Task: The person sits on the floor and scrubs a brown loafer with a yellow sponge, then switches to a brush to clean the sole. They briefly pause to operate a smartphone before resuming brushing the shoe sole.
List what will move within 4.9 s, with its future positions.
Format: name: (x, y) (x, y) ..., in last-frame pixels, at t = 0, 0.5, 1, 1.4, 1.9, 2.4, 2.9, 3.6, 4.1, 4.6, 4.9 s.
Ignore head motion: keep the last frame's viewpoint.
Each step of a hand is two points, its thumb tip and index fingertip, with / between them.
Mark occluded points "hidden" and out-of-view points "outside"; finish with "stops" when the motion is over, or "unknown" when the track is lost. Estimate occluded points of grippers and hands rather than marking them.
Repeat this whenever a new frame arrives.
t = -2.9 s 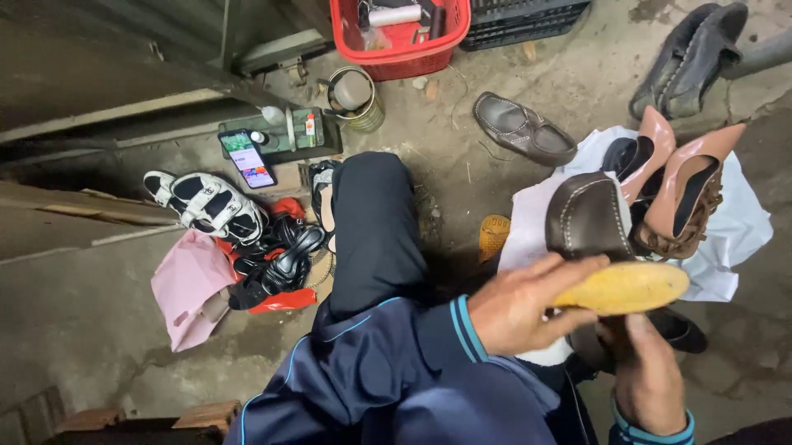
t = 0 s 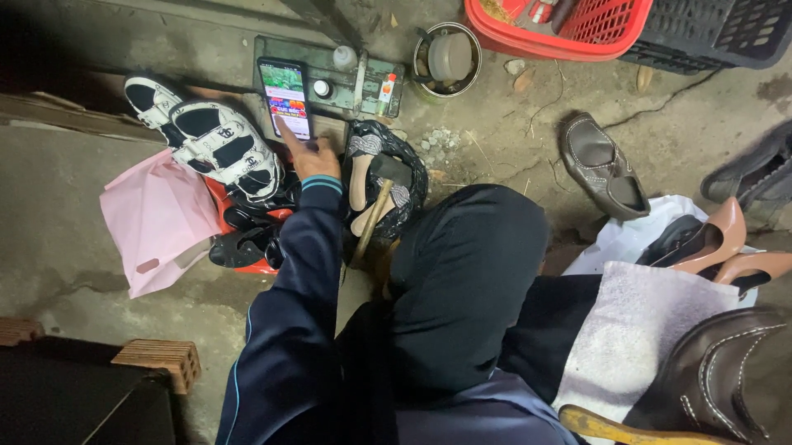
brown leather loafer with white stitching: hidden hidden (675, 354) (663, 346) (700, 386) outside (756, 442) (723, 417) (629, 368) outside (632, 395)
yellow oval shoe brush: hidden hidden (641, 423) (623, 412) (727, 390) (674, 376) (682, 386) (700, 366) (687, 391) (679, 443) (665, 412)
left hand: (320, 140)/(274, 115) (332, 165)/(296, 147) (392, 209)/(387, 212) outside/(663, 406) (687, 419)/(732, 386) (636, 389)/(683, 376) (660, 391)/(702, 376) (673, 378)/(715, 355) (663, 397)/(704, 377) (652, 444)/(699, 421) (648, 420)/(673, 391)

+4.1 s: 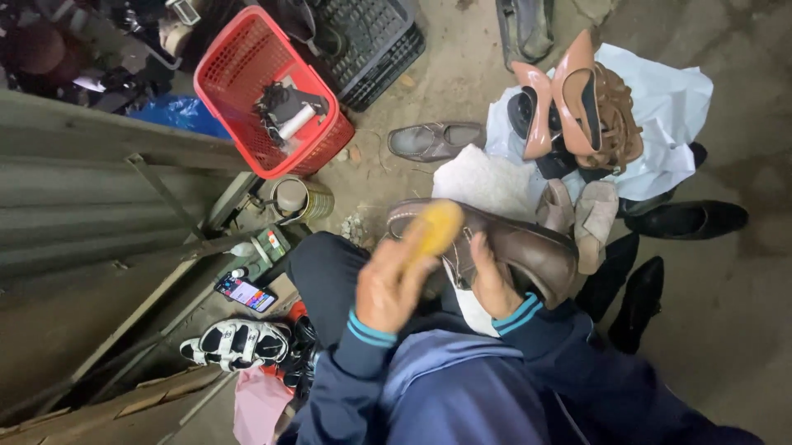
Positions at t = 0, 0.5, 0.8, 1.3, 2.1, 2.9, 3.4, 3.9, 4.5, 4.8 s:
brown leather loafer with white stitching: (485, 245) (487, 258) (486, 261) (501, 254) (498, 230) (501, 221) (496, 218) (499, 223) (492, 217) (493, 217)
yellow oval shoe brush: (428, 237) (443, 272) (431, 262) (449, 259) (401, 215) (431, 222) (438, 209) (425, 213) (456, 239) (469, 250)
left hand: (426, 254)/(414, 223) (432, 289)/(422, 250) (425, 277)/(416, 247) (438, 278)/(424, 242) (399, 232)/(391, 208) (436, 242)/(424, 213) (441, 232)/(433, 197) (429, 233)/(414, 199) (457, 258)/(452, 221) (465, 265)/(463, 228)
right hand: (479, 242)/(466, 231) (417, 297)/(448, 235) (442, 308)/(459, 275) (449, 319)/(461, 278) (577, 191)/(509, 175) (557, 167)/(499, 168) (547, 164)/(491, 163) (488, 211)/(474, 213) (506, 177)/(477, 183) (516, 178)/(470, 183)

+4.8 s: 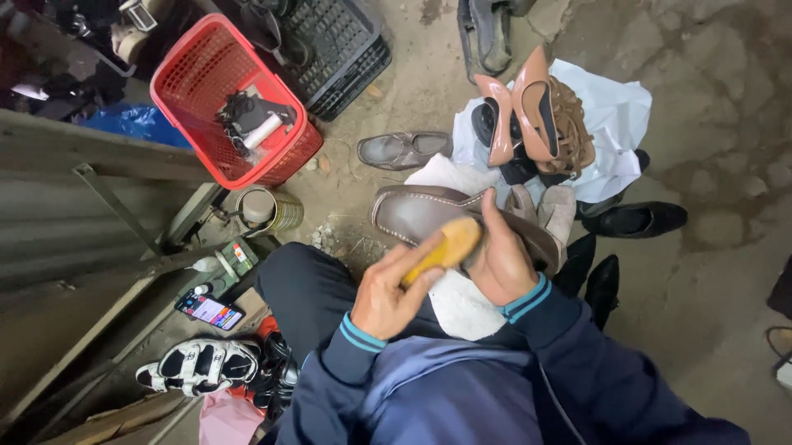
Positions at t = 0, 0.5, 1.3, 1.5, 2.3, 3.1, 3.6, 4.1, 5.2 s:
brown leather loafer with white stitching: (463, 219) (459, 225) (462, 228) (461, 227) (455, 225) (460, 239) (466, 271) (466, 263) (435, 284)
yellow oval shoe brush: (441, 251) (433, 270) (392, 263) (401, 235) (388, 237) (358, 249) (394, 267) (424, 270) (413, 260)
left hand: (437, 266)/(435, 230) (429, 291)/(437, 255) (393, 282)/(389, 245) (403, 260)/(394, 223) (400, 261)/(387, 229) (369, 267)/(345, 238) (394, 286)/(376, 254) (417, 290)/(399, 260) (413, 284)/(393, 246)
right hand: (483, 180)/(439, 186) (490, 191)/(436, 196) (504, 191)/(450, 189) (499, 194)/(445, 191) (502, 190)/(452, 183) (463, 203)/(434, 198) (411, 288)/(418, 255) (423, 285)/(432, 244) (457, 215)/(416, 226)

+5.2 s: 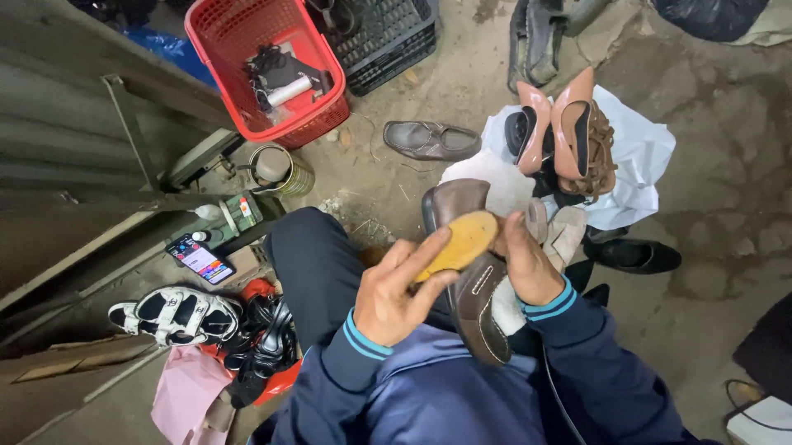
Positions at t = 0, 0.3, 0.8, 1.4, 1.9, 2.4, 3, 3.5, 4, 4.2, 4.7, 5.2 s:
brown leather loafer with white stitching: (468, 274) (472, 275) (472, 279) (529, 179) (530, 196) (521, 214) (524, 202) (525, 223) (468, 212) (469, 211) (483, 217) (480, 206)
yellow oval shoe brush: (454, 246) (460, 248) (451, 249) (437, 234) (414, 240) (438, 223) (449, 235) (434, 287) (447, 264) (455, 238) (452, 220) (469, 235)
left hand: (448, 270)/(437, 228) (452, 268)/(446, 230) (445, 268)/(439, 229) (437, 258)/(425, 217) (420, 259)/(409, 225) (445, 270)/(416, 218) (449, 255)/(439, 215) (433, 306)/(435, 266) (444, 283)/(437, 242) (452, 264)/(444, 224) (449, 247)/(444, 209) (455, 255)/(457, 216)
right hand: (511, 210)/(455, 216) (498, 207)/(453, 228) (498, 213)/(458, 211) (551, 187)/(556, 161) (595, 187)/(579, 162) (490, 249)/(492, 211) (458, 259)/(474, 240) (459, 299)/(484, 275) (469, 316)/(500, 309) (477, 308)/(503, 306) (473, 285)/(485, 244) (463, 271)/(463, 238)

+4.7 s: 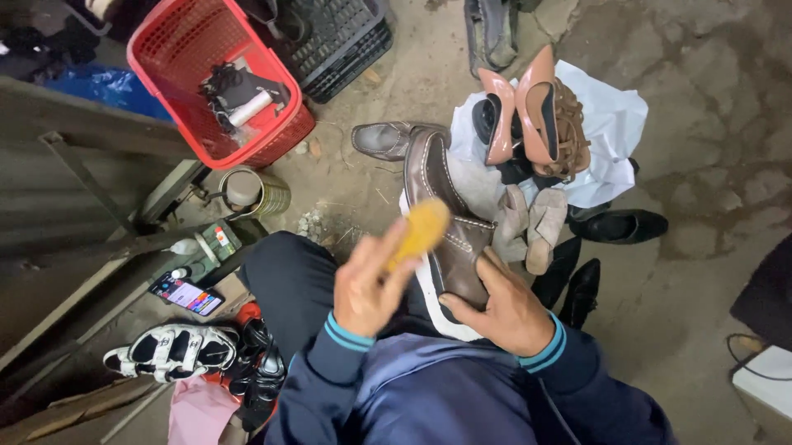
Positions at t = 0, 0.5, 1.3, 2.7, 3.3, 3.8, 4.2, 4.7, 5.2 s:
brown leather loafer with white stitching: (450, 222) (446, 211) (446, 214) (456, 228) (459, 220) (467, 213) (467, 206) (473, 226) (481, 243)
yellow oval shoe brush: (415, 236) (435, 248) (409, 215) (431, 205) (383, 187) (377, 189) (403, 226) (378, 195) (414, 204)
left hand: (415, 263)/(404, 226) (423, 270)/(418, 231) (401, 237)/(393, 198) (422, 224)/(416, 186) (388, 215)/(378, 178) (385, 214)/(363, 183) (411, 246)/(391, 214) (382, 208)/(378, 179) (417, 225)/(409, 186)
right hand: (449, 294)/(456, 249) (436, 282)/(435, 245) (444, 265)/(443, 249) (454, 276)/(466, 283) (459, 271)/(480, 279) (469, 256)/(491, 264) (468, 257)/(459, 242) (481, 272)/(499, 277) (478, 293)/(484, 259)

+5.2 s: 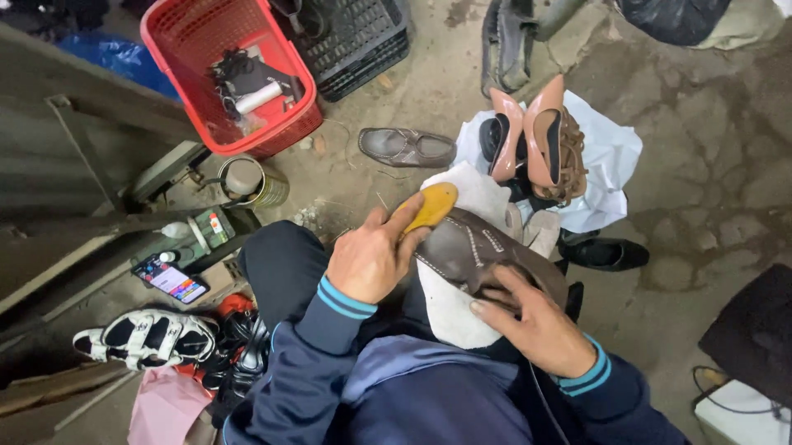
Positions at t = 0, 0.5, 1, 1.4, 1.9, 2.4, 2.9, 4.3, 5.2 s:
brown leather loafer with white stitching: (483, 256) (459, 253) (472, 263) (467, 259) (464, 247) (472, 244) (461, 242) (459, 223) (472, 226)
yellow oval shoe brush: (423, 211) (410, 218) (435, 240) (468, 280) (464, 265) (439, 271) (365, 238) (262, 299) (262, 299)
left hand: (424, 233)/(419, 194) (418, 250)/(412, 212) (440, 276)/(437, 239) (466, 305)/(467, 266) (456, 284)/(457, 246) (434, 287)/(433, 252) (367, 262)/(348, 229) (307, 315)/(297, 312) (251, 302)/(258, 301)
right hand: (478, 304)/(483, 272) (505, 217)/(452, 222) (528, 239)/(461, 221) (550, 235)/(484, 223) (544, 228)/(470, 217) (566, 222)/(489, 203) (553, 229)/(497, 224) (495, 205)/(478, 184) (515, 193)/(481, 180)

